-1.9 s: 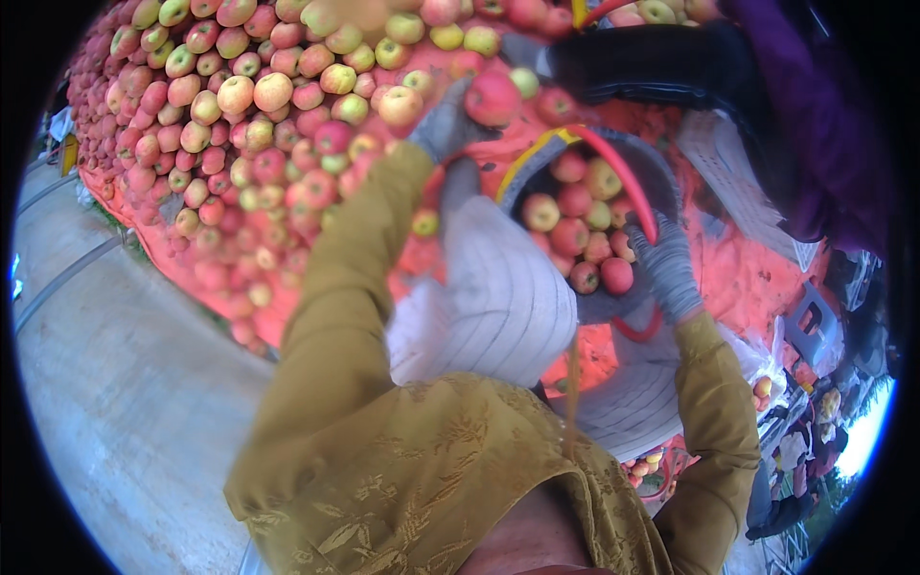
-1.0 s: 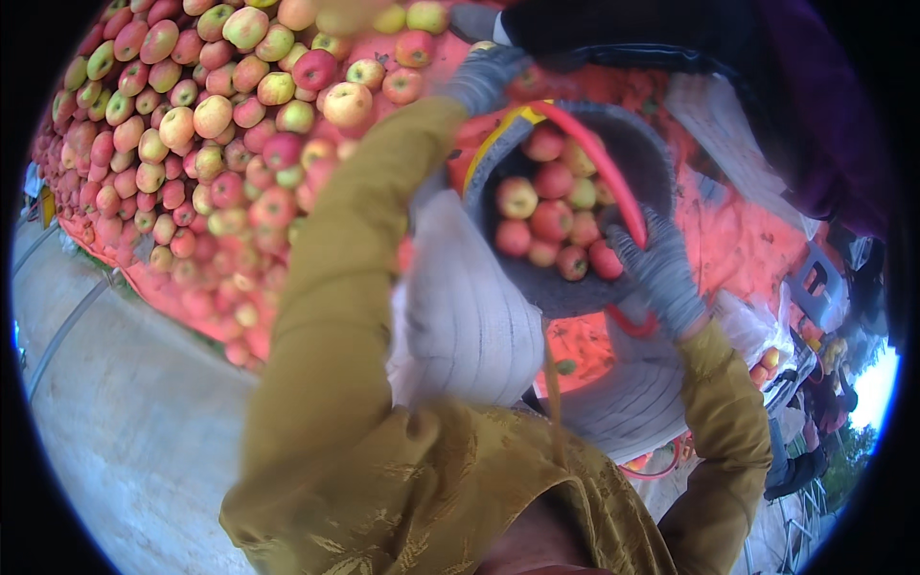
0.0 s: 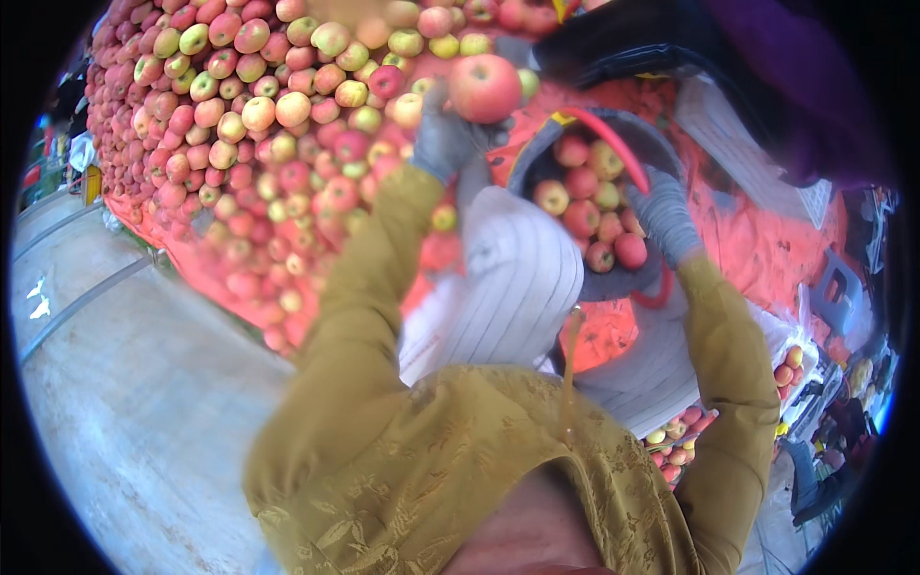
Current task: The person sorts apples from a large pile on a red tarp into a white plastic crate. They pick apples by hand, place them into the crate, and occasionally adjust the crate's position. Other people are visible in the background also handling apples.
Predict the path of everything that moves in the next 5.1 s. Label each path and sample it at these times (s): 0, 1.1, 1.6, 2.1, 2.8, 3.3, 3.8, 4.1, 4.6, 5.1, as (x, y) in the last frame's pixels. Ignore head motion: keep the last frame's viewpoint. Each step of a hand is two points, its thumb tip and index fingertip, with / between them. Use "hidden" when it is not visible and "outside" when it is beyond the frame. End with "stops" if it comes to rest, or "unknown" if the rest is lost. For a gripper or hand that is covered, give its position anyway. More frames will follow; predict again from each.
red apple: (484, 89) (514, 220) hidden hidden hidden hidden hidden hidden hidden hidden
pink-red apple: hidden hidden hidden hidden (244, 296) (244, 296) (244, 296) (244, 296) (247, 276) (254, 286)
left hand: (441, 86)/(494, 78) (459, 217)/(568, 137) (532, 136)/(536, 129) (449, 158)/(452, 157) (430, 304)/(427, 290) (423, 325)/(426, 316) (372, 280)/(375, 278) (283, 281)/(271, 292) (258, 269)/(247, 282) (269, 273)/(254, 279)
right hand: (631, 181)/(633, 175) (626, 171)/(629, 162) (633, 169)/(642, 153) (651, 177)/(663, 162) (646, 150)/(665, 144) (664, 161)/(670, 169) (678, 195)/(678, 194) (695, 208)/(695, 207) (708, 219)/(708, 221) (713, 211)/(716, 216)

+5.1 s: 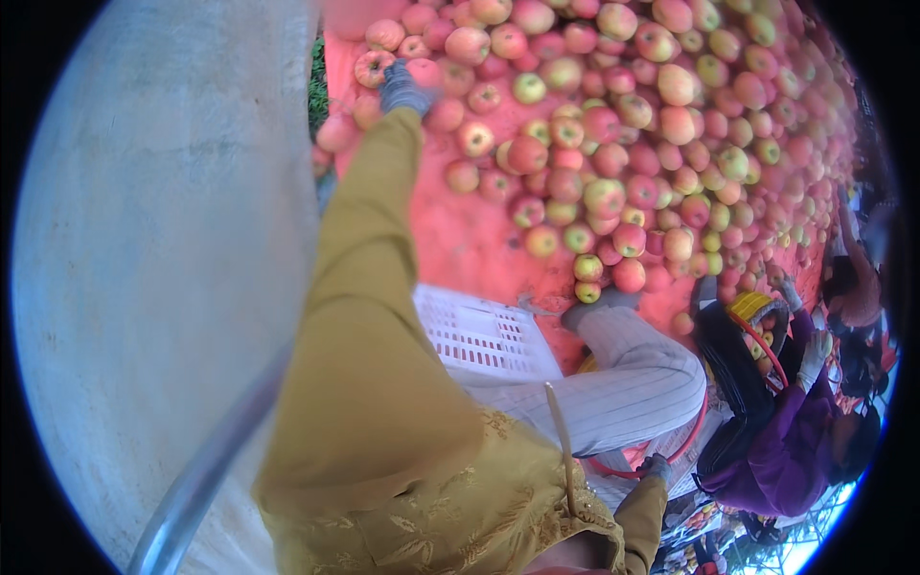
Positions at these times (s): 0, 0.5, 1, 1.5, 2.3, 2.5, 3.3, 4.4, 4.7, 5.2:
pink-red apple: (421, 75) (502, 146) (496, 168) (496, 168) (496, 168) (496, 168) hidden hidden hidden hidden
pink and yellow apple: (336, 134) (336, 134) (385, 158) (441, 189) (631, 357) (676, 359) (700, 522) (636, 539) (636, 538) (633, 526)
large red apple with green stem end: hidden hidden (479, 138) (479, 138) (479, 138) (470, 130) (711, 406) (661, 554) (656, 544) (644, 555)
left hand: (445, 90)/(419, 66) (511, 164)/(485, 129) (361, 134)/(327, 109) (419, 170)/(445, 173) (571, 217)/(562, 181) (497, 166)/(485, 128) (718, 383)/(710, 406) (650, 539)/(657, 537) (640, 529)/(660, 522) (661, 538)/(667, 516)
right hand: (661, 451)/(658, 454) (660, 450)/(658, 455) (662, 451)/(658, 455) (664, 450)/(660, 451) (672, 336)/(634, 314) (708, 342)/(659, 307) (701, 491)/(709, 461) (637, 538)/(653, 512) (638, 533)/(652, 510) (636, 519)/(652, 497)

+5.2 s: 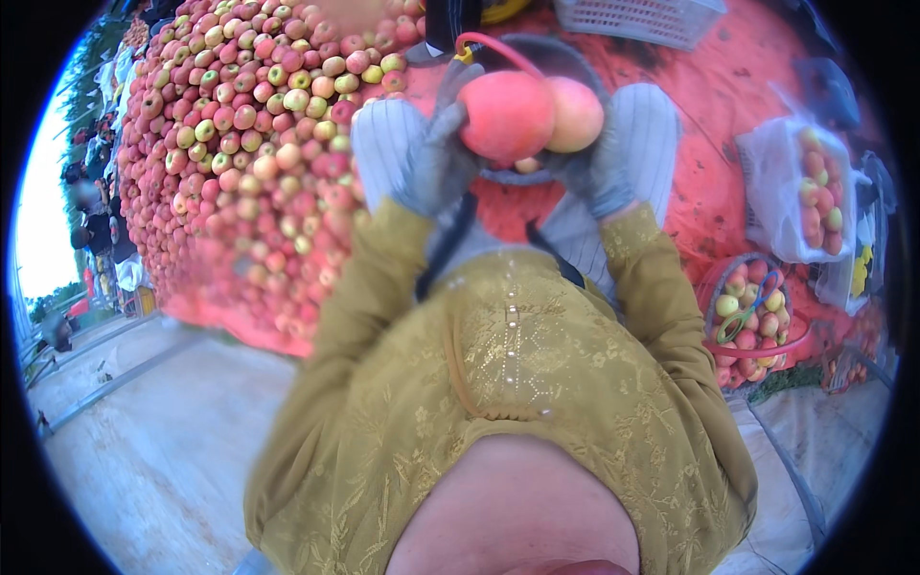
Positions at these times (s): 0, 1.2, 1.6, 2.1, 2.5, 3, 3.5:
pink and yellow apple: (571, 115) (789, 180) hidden hidden hidden hidden hidden
large red apple with green stem end: (506, 115) (793, 147) (775, 171) (771, 146) (844, 179) (847, 217) (858, 224)
left hand: (459, 102)/(491, 77) (756, 115)/(750, 123) (746, 147)/(739, 146) (745, 143)/(735, 127) (774, 161)/(766, 164) (783, 192)/(777, 191) (764, 184)/(760, 185)
right hand: (606, 93)/(544, 85) (811, 197)/(799, 179) (829, 176)/(843, 199) (771, 159)/(778, 143) (829, 176)/(841, 184) (834, 207)/(836, 222) (821, 210)/(822, 209)

